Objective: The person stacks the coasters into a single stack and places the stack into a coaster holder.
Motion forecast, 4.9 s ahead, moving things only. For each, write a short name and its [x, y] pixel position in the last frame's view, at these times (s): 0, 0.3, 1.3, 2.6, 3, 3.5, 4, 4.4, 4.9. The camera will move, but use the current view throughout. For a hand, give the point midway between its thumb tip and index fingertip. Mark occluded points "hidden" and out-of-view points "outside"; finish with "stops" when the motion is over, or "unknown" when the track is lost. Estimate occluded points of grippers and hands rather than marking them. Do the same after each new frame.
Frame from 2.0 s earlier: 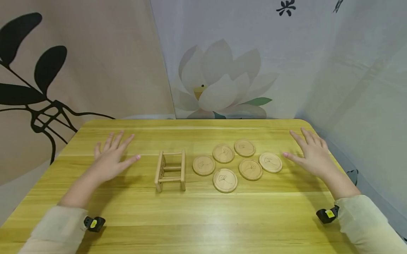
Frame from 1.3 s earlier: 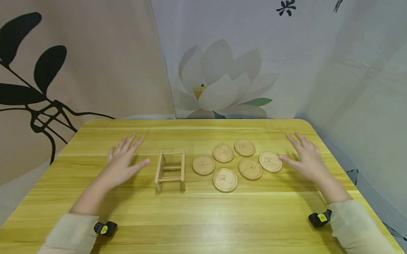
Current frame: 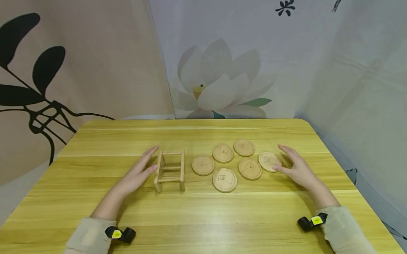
pale round wooden coaster: [270, 162] [270, 162] [270, 161] [271, 161] [272, 159] [270, 158] [265, 159] [256, 163] [243, 167]
right hand: [272, 156] [270, 158] [266, 161] [266, 161] [268, 159] [266, 158] [260, 160] [252, 164] [239, 169]

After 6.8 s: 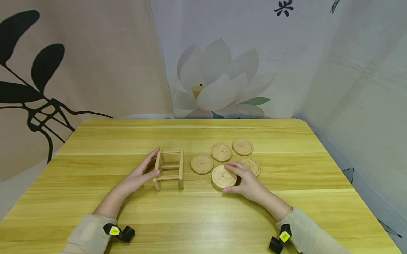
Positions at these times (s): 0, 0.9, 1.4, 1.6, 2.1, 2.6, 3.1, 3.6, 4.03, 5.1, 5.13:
right hand: [220, 177] [220, 178] [220, 178] [223, 176] [234, 171] [243, 168] stops

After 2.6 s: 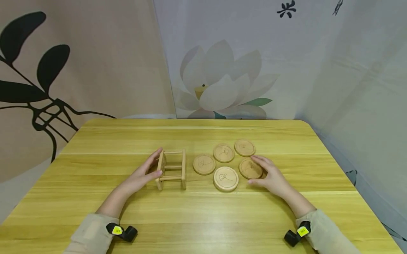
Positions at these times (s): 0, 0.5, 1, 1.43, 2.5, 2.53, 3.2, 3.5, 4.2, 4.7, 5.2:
round wooden coaster: [251, 169] [251, 169] [251, 168] [251, 168] [249, 168] [249, 168] [239, 172] [237, 173] [231, 175] [228, 177] [227, 177]
right hand: [246, 169] [247, 169] [247, 169] [247, 169] [246, 168] [246, 168] [236, 172] unknown

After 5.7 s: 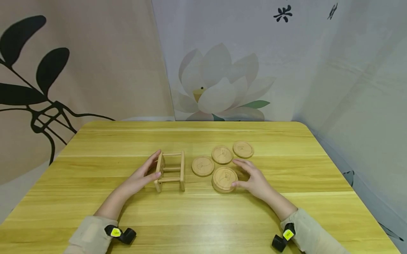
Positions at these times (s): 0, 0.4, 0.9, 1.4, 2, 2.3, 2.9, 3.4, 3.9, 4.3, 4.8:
round wooden coaster: [243, 150] [243, 150] [243, 150] [243, 150] [244, 149] [243, 149] [244, 149] [244, 150] [243, 152] [243, 155] [241, 159]
right hand: [228, 172] [236, 163] [241, 155] [242, 150] [240, 148] [240, 149] [240, 149] [241, 149] [240, 152] [240, 155] [238, 160]

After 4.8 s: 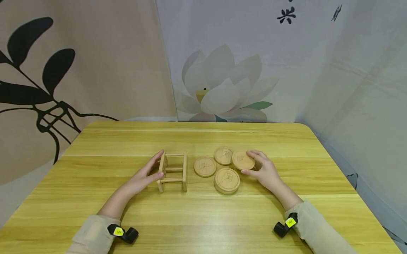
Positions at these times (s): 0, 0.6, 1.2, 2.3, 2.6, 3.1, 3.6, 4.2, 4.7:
round wooden coaster: [244, 160] [241, 164] [236, 170] [229, 177] stops
right hand: [240, 161] [238, 165] [234, 172] [227, 179] [226, 179] [226, 180] [230, 175] [238, 163] [237, 156]

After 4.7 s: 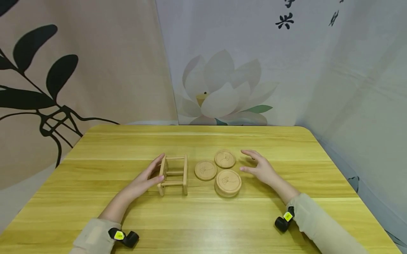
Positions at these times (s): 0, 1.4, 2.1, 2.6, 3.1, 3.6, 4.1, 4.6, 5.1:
round wooden coaster: [225, 159] [225, 159] [226, 159] [230, 155] [236, 153] [238, 156] [236, 162] [232, 171] [230, 178]
right hand: [237, 159] [223, 158] [223, 159] [228, 155] [233, 153] [234, 156] [233, 163] [231, 171] [228, 179]

